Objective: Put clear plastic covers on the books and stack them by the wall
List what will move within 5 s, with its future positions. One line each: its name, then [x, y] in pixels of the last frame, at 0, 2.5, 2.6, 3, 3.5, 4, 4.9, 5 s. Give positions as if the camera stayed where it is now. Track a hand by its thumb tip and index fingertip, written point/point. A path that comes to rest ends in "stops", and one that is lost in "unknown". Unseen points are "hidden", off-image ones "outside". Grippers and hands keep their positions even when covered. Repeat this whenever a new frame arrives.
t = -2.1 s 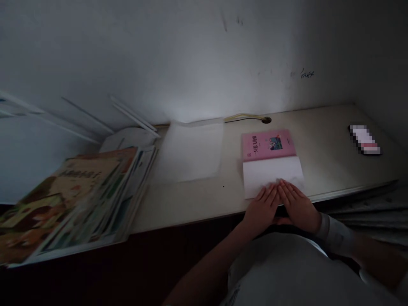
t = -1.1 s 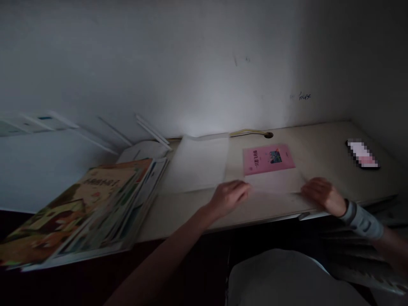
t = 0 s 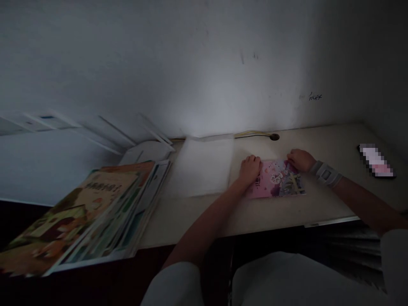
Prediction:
pink book: [275, 178] [308, 136] [308, 134] [306, 136] [308, 135] [309, 139] stops
left hand: [260, 163]/[259, 162] [296, 148]/[300, 145] [296, 148]/[299, 146] [294, 149]/[297, 147] [296, 151]/[297, 143] [289, 157]/[292, 146] [179, 174]/[181, 167] [188, 173]/[190, 165]
right hand: [288, 160]/[290, 162] [312, 139]/[311, 140] [316, 138]/[315, 141] [312, 152]/[317, 141] [311, 149]/[318, 137] [308, 148]/[312, 136] [242, 199]/[237, 189] [243, 187]/[241, 174]

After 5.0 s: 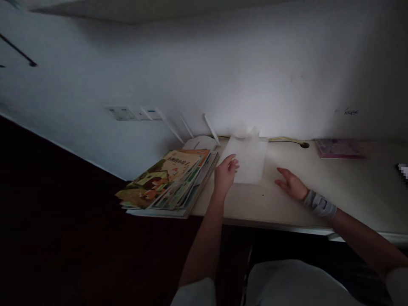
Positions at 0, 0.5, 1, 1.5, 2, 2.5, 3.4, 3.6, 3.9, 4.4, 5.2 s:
clear plastic book cover: [245, 155] [310, 180] [328, 188] [328, 181] [326, 182] [311, 185] [335, 175] stops
peach picture book with a house on the cover: [161, 176] [161, 176] [161, 176] [161, 176] [161, 176] [161, 176] [161, 176] [161, 176] [169, 176] [272, 158] [287, 186]
left hand: [235, 160]/[235, 155] [286, 187]/[277, 173] [319, 189]/[309, 171] [302, 183]/[294, 171] [297, 174]/[291, 166] [271, 190]/[271, 171] [235, 169]/[232, 157] [189, 171]/[174, 171] [190, 176]/[183, 177] [259, 145]/[256, 151] [272, 178]/[270, 170]
right hand: [275, 181]/[274, 170] [321, 179]/[323, 180] [324, 177]/[316, 183] [331, 177]/[333, 179] [328, 175]/[329, 175] [337, 188]/[338, 175] [333, 201]/[329, 188] [329, 198]/[325, 187] [327, 199]/[323, 189] [332, 205]/[326, 196] [318, 211]/[314, 198]

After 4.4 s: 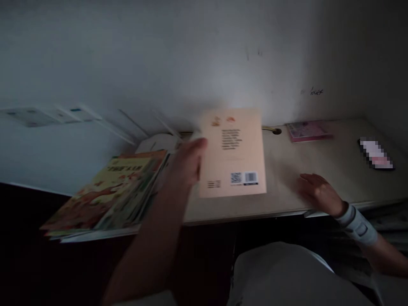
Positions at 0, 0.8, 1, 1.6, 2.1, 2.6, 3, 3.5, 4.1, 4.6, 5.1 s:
peach picture book with a house on the cover: [232, 153] [260, 177] [261, 176] [260, 177] [261, 175] [262, 171] [261, 171] [261, 170] [267, 171] [270, 174] [271, 173]
left hand: [208, 141]/[212, 147] [244, 172]/[242, 164] [246, 180]/[246, 171] [247, 183]/[243, 171] [252, 171]/[252, 173] [271, 161]/[268, 169] [271, 162]/[268, 170] [273, 163]/[269, 171] [287, 169]/[283, 150] [294, 178]/[294, 167] [296, 178]/[296, 175]
right hand: [302, 190]/[297, 182] [290, 197]/[287, 186] [276, 198]/[276, 182] [270, 202]/[271, 184] [265, 201]/[266, 185] [277, 190]/[272, 185] [276, 191]/[271, 183] [275, 188]/[272, 187] [297, 186]/[297, 195] [302, 185]/[305, 171] [301, 181]/[303, 169]

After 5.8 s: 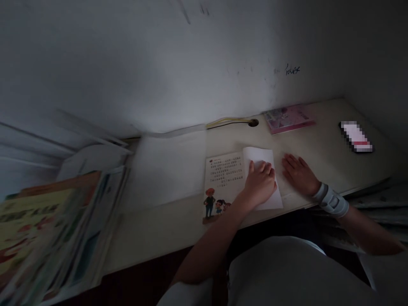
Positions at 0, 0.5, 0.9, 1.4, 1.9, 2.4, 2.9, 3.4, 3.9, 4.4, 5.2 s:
clear plastic book cover: [287, 170] [287, 170] [287, 170] [287, 170] [287, 170] [287, 170] [287, 170] [287, 167] [263, 148] [261, 145] [253, 143]
peach picture book with a house on the cover: [244, 183] [246, 181] [245, 180] [245, 176] [245, 175] [248, 175] [253, 176] [265, 195] [269, 182] [267, 176] [264, 177]
left hand: [275, 180]/[275, 174] [279, 176]/[279, 166] [284, 200]/[279, 182] [280, 200]/[280, 179] [276, 197]/[278, 181] [284, 195]/[284, 178] [262, 151]/[261, 145] [255, 163]/[248, 163] [247, 169]/[244, 166] [242, 161]/[239, 170] [239, 164]/[239, 164]
right hand: [285, 171]/[281, 161] [284, 179]/[282, 166] [288, 196]/[285, 180] [292, 199]/[286, 185] [296, 200]/[289, 193] [288, 207]/[285, 190] [296, 205]/[289, 191] [293, 195]/[292, 180] [287, 166]/[289, 153] unknown

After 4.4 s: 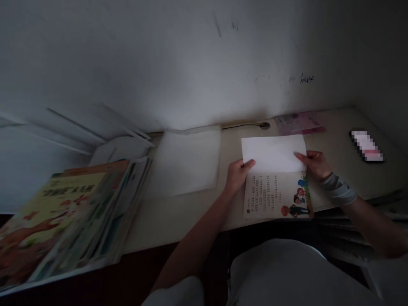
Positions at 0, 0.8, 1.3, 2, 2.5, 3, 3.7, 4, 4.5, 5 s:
clear plastic book cover: [273, 146] [264, 145] [266, 148] [261, 152] [271, 148] [273, 150] [272, 163] [270, 146] [265, 154] [265, 148]
peach picture book with a house on the cover: [276, 177] [273, 178] [274, 179] [273, 187] [277, 188] [275, 187] [273, 185] [271, 185] [270, 188] [270, 179]
left hand: [253, 161]/[250, 169] [251, 163]/[250, 163] [251, 163]/[250, 163] [242, 135]/[240, 138] [292, 131]/[289, 134] [291, 140]/[294, 135] [284, 142]/[287, 124] [297, 179]/[296, 180] [299, 176]/[297, 177] [298, 170]/[297, 171]

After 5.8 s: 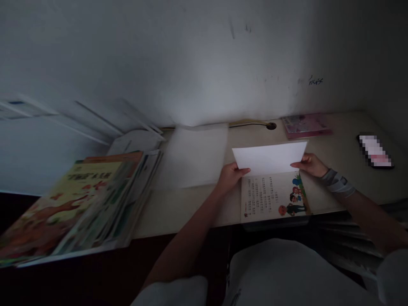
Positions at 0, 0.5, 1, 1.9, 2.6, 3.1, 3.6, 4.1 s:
clear plastic book cover: [270, 156] [262, 145] [265, 147] [273, 191] [270, 202] [268, 204] [277, 167] [283, 184]
peach picture book with a house on the cover: [272, 179] [268, 169] [269, 167] [272, 179] [264, 189] [267, 187] [274, 159] [286, 180]
left hand: [250, 170]/[249, 168] [247, 156]/[241, 164] [246, 162]/[246, 159] [267, 187]/[262, 163] [257, 173]/[256, 175] [250, 175]/[256, 168] [233, 160]/[253, 172] [261, 185]/[258, 191]

